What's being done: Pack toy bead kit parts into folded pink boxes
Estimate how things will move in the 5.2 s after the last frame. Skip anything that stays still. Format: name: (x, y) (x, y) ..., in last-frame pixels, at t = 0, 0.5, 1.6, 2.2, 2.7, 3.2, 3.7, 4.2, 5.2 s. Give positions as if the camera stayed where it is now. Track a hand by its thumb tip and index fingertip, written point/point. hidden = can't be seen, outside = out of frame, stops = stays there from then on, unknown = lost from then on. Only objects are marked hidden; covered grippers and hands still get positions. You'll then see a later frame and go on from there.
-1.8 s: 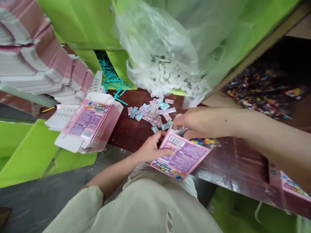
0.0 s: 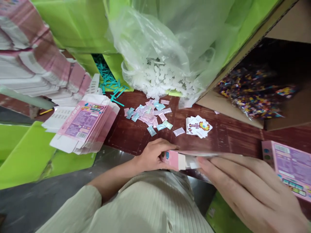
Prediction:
pink bead kit box: (176, 161) (180, 161) (172, 170) hidden hidden (277, 160) stops
pink bead kit box: (80, 123) (80, 123) (80, 123) (130, 133) (165, 140) (170, 152) (172, 157) (174, 158) (152, 150)
left hand: (178, 172)/(178, 150) (176, 154)/(173, 137) (172, 154)/(171, 152) unknown
right hand: (211, 179)/(202, 163) (197, 156)/(197, 146) (190, 165)/(187, 160) unknown

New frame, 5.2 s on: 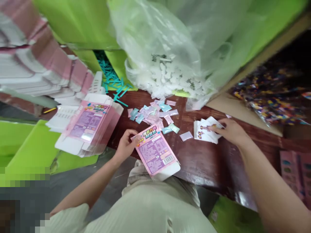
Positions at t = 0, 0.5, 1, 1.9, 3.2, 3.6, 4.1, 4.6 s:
pink bead kit box: (155, 151) (140, 147) (133, 149) (135, 154) (155, 135) (153, 134) (150, 139) (156, 137)
bead pattern card: (210, 129) hidden hidden (177, 137) (161, 106) hidden hidden hidden
teal plastic tool: hidden hidden hidden (166, 132) (144, 113) (150, 110) hidden hidden
white plastic pegboard: hidden hidden hidden hidden hidden hidden (163, 86) (291, 98)
left hand: (141, 135)/(138, 135) (153, 162)/(162, 144) (153, 153)/(151, 138) (132, 152)/(133, 140) (150, 135)/(151, 126) (146, 133)/(146, 125) (145, 133)/(142, 129) (155, 127)/(150, 123)

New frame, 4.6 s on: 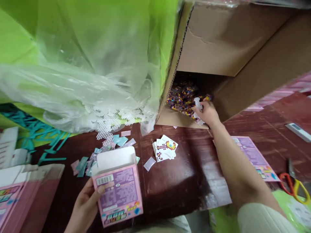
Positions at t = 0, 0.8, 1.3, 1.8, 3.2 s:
pink bead kit box: (118, 189) (140, 205) outside (150, 224) (165, 224)
white plastic pegboard: (198, 109) (203, 153) (165, 173) (163, 199) hidden
bag of colorful beads: (200, 113) (195, 151) (170, 184) (175, 211) hidden
left hand: (106, 185)/(104, 176) (136, 200)/(131, 181) (148, 217)/(147, 189) (139, 219)/(140, 189) (150, 201)/(149, 186)
right hand: (193, 108)/(197, 104) (194, 160)/(191, 135) (170, 198)/(162, 168) (168, 203)/(164, 165) (187, 215)/(183, 182)

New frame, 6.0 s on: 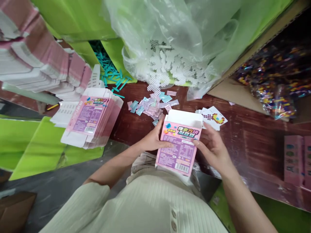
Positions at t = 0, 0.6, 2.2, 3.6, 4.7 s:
pink bead kit box: (179, 146) (181, 152) (151, 135) (156, 133) (147, 136)
bead pattern card: (214, 117) (214, 117) (170, 92) (206, 118) (206, 118)
white plastic pegboard: hidden hidden hidden (197, 120) (180, 123)
teal plastic tool: hidden hidden hidden (159, 112) (174, 114)
left hand: (175, 146)/(175, 127) (176, 131)/(176, 128) (129, 124)/(132, 120) (164, 113)/(160, 109) (153, 143)/(155, 118)
right hand: (196, 141)/(208, 121) (198, 141)/(194, 137) (169, 89)/(175, 93) (205, 111)/(213, 104) (170, 120)/(176, 119)

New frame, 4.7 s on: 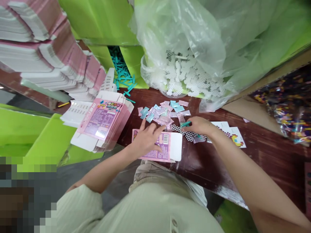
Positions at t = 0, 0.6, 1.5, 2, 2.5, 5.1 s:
pink bead kit box: (156, 145) (141, 153) (175, 163) (187, 147) (180, 130) (226, 188)
white plastic pegboard: (190, 134) (184, 128) (181, 135) hidden hidden hidden
teal plastic tool: (185, 124) (182, 116) (200, 131) (231, 128) hidden hidden
left hand: (161, 152)/(165, 127) (141, 147)/(137, 138) (177, 154)/(169, 141) (182, 142)/(173, 131) (174, 130)/(165, 122) (224, 176)/(209, 155)
right hand: (180, 130)/(187, 129) (176, 124)/(180, 122) (186, 137)/(187, 140) (234, 137)/(234, 115) (224, 115)/(220, 112) (250, 151)/(245, 137)

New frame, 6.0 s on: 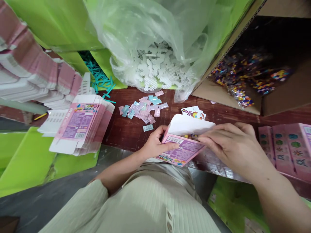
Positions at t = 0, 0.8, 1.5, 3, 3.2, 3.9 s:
pink bead kit box: (182, 145) (179, 147) (176, 166) hidden outside hidden
pink bead kit box: (79, 124) (79, 124) (79, 124) hidden hidden (173, 143)
left hand: (180, 147)/(172, 133) (172, 140)/(162, 120) (172, 143)/(169, 141) unknown
right hand: (201, 139)/(198, 140) (194, 145)/(201, 126) (191, 150)/(190, 149) unknown

